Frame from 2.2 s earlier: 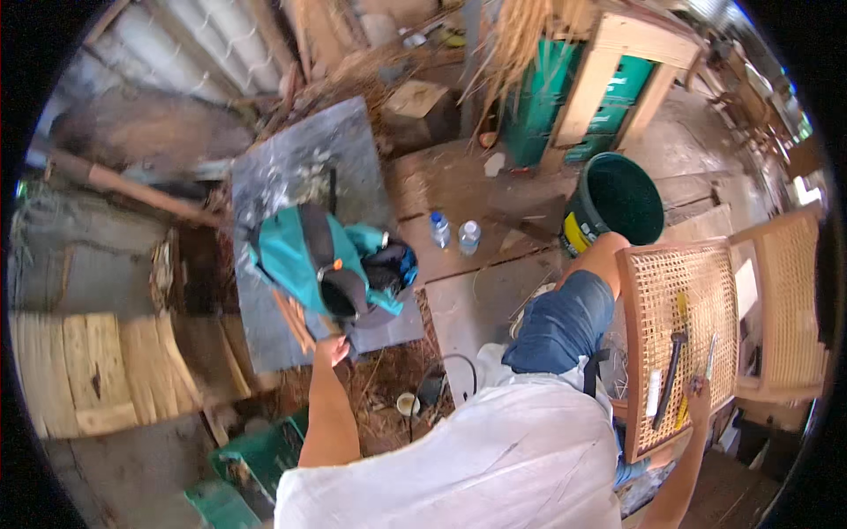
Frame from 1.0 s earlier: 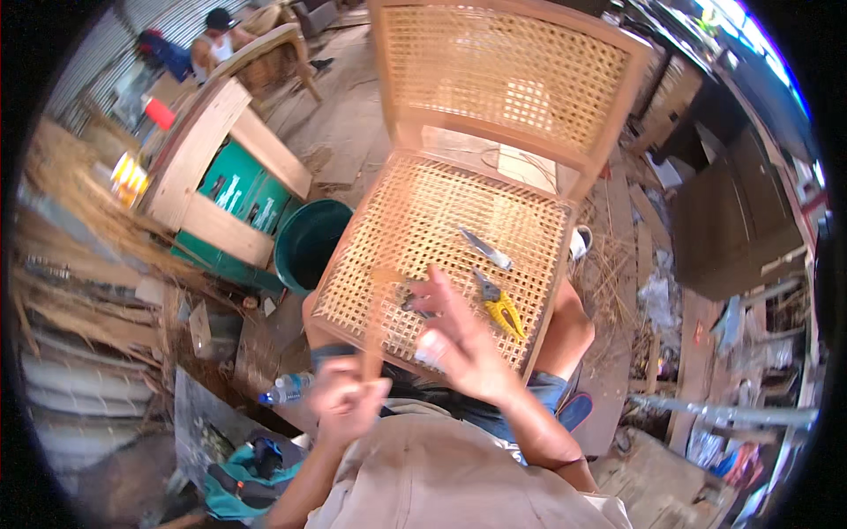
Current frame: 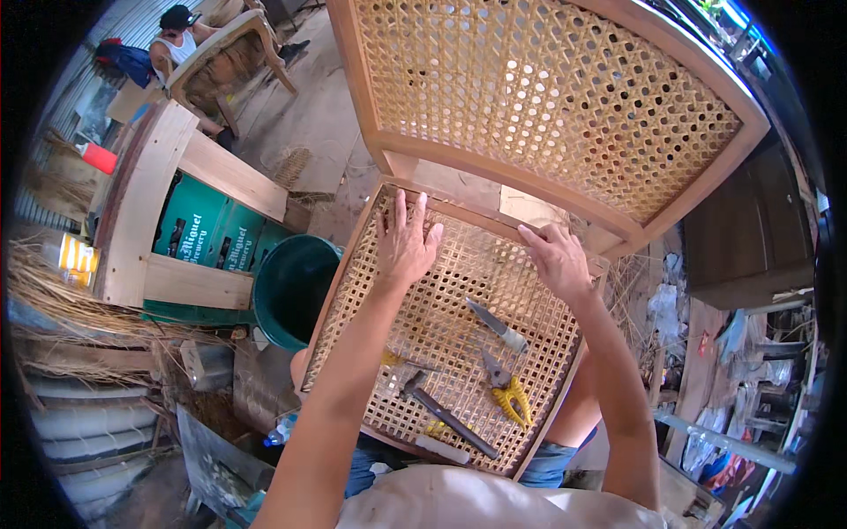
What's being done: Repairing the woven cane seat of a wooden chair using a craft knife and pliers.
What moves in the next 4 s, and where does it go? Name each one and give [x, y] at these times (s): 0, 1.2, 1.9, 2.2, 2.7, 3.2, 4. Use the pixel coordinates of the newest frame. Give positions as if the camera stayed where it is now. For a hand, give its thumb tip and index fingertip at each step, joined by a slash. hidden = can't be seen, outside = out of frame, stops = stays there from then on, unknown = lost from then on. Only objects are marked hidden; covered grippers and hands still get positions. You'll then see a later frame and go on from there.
thin flat wooden strip: [484, 222] [485, 223] [483, 243] [485, 229] [487, 221] [488, 221] [456, 349]
left hand: [437, 229]/[421, 195] [414, 207]/[408, 195] [411, 216]/[406, 198] [411, 208]/[403, 190] [415, 204]/[402, 190] [419, 204]/[406, 188] [384, 185]/[384, 178]
right hand: [534, 252]/[523, 230] [532, 254]/[524, 234] [528, 269]/[522, 252] [529, 260]/[524, 242] [528, 246]/[529, 232] [528, 248]/[530, 235] [484, 365]/[488, 356]

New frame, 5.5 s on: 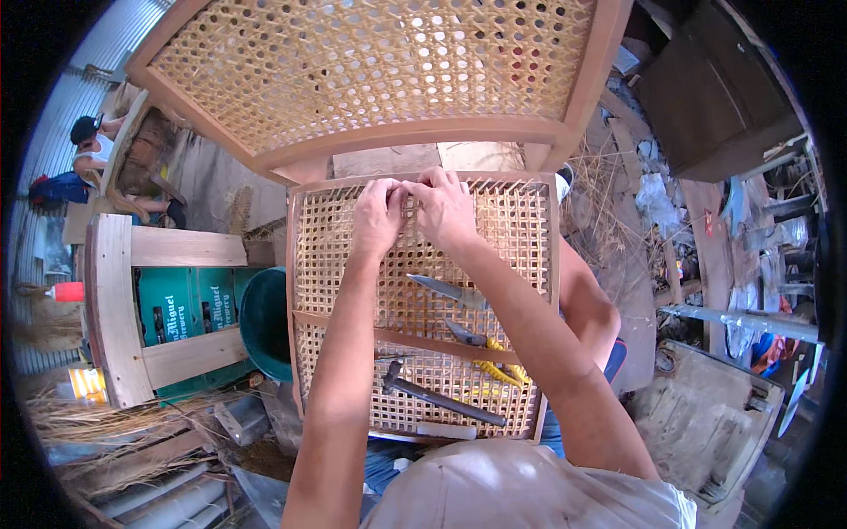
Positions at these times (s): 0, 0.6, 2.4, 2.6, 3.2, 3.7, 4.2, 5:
yellow-handled screwdriver: [361, 359] [361, 359] [361, 359] [374, 317] [424, 177] [407, 174] [408, 169] [429, 174]
right hand: [425, 202]/[407, 184] [515, 229]/[505, 213] [427, 319]/[417, 310] [365, 348]/[349, 335] [423, 182]/[427, 165] [410, 171]/[408, 157] [406, 169]/[404, 154] [410, 174]/[408, 163]

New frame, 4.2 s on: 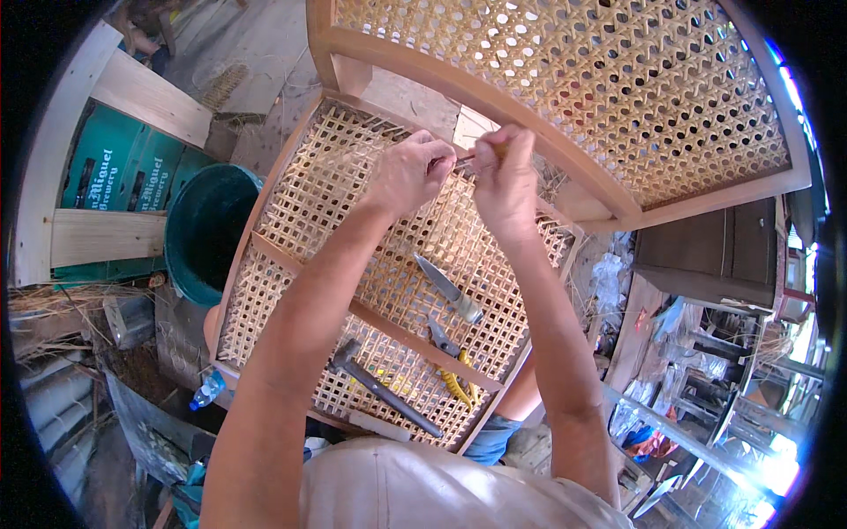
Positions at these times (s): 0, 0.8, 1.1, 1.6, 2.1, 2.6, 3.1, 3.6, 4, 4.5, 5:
yellow-handled screwdriver: [484, 153] [506, 173] [515, 181] [501, 174] [508, 171] [516, 168] [479, 150] [481, 150] [474, 169] [466, 190] [459, 190]
left hand: [448, 161]/[451, 155] [441, 163]/[447, 148] [437, 166]/[450, 149] [432, 159]/[445, 148] [466, 161]/[464, 147] [431, 159]/[450, 148] [437, 158]/[453, 146] [447, 162]/[457, 149] [444, 170]/[450, 161] [455, 172]/[454, 167] [449, 164]/[447, 160]
right hand: [476, 150]/[490, 137] [488, 161]/[497, 151] [501, 178]/[518, 172] [487, 171]/[505, 167] [478, 160]/[472, 137] [509, 164]/[527, 156] [477, 157]/[489, 140] [481, 161]/[487, 143] [468, 154]/[485, 134] [464, 202]/[470, 172] [456, 207]/[461, 171]

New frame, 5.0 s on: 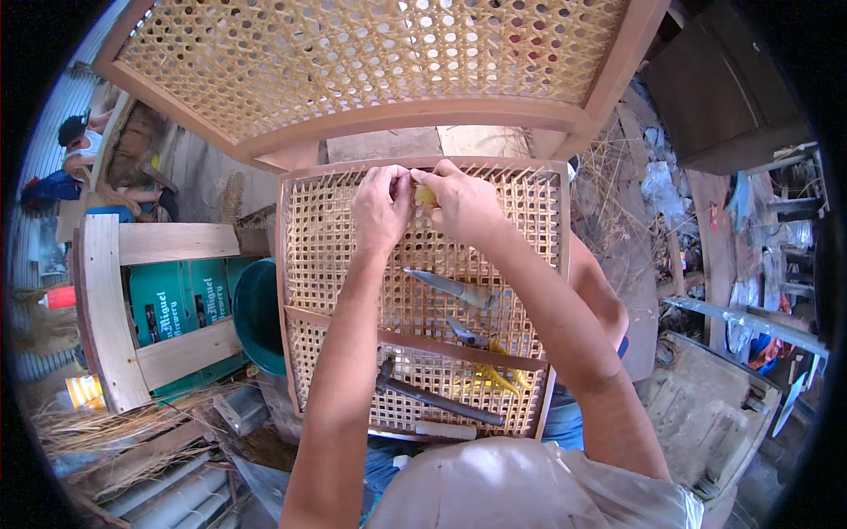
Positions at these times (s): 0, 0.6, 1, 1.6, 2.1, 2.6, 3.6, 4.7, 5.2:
yellow-handled screwdriver: [423, 193] [438, 185] [440, 182] [450, 176] [492, 150] [461, 154] [462, 172] [452, 197] [496, 175]
left hand: [404, 176]/[403, 173] [405, 177]/[401, 171] [400, 185]/[401, 176] [402, 191]/[412, 175] [434, 171]/[440, 153] [436, 173]/[434, 166] [446, 173]/[444, 169] [439, 176]/[436, 173] [434, 175]/[431, 170]
right hand: [432, 209]/[420, 175] [444, 197]/[434, 176] [439, 199]/[436, 177] [440, 191]/[439, 176] [484, 153]/[495, 138] [456, 153]/[460, 140] [465, 180]/[462, 152] [457, 206]/[448, 165] [484, 191]/[477, 165]

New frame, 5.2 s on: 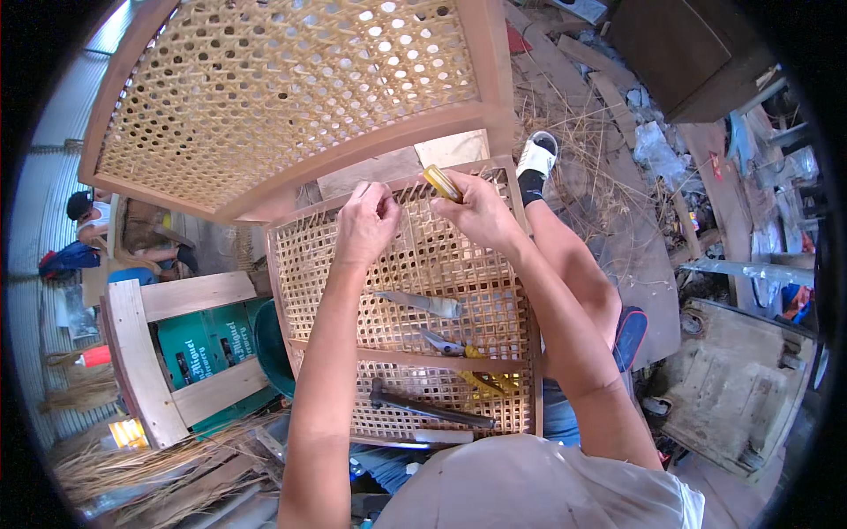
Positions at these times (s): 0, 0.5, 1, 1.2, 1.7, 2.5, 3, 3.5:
yellow-handled screwdriver: [443, 185] [445, 186] [447, 183] [449, 181] [461, 171] [426, 178] [410, 187] [408, 187]
left hand: [388, 200]/[385, 195] [388, 203]/[386, 197] [383, 207]/[387, 194] [383, 210]/[391, 197] [374, 217]/[381, 197] [396, 193]/[386, 200] stops
right hand: [435, 204]/[423, 180] [438, 205]/[432, 192] [433, 201]/[424, 181] [436, 200]/[429, 181] [455, 182]/[449, 175] [417, 187]/[424, 167] [405, 196]/[405, 176] [403, 193]/[403, 174]

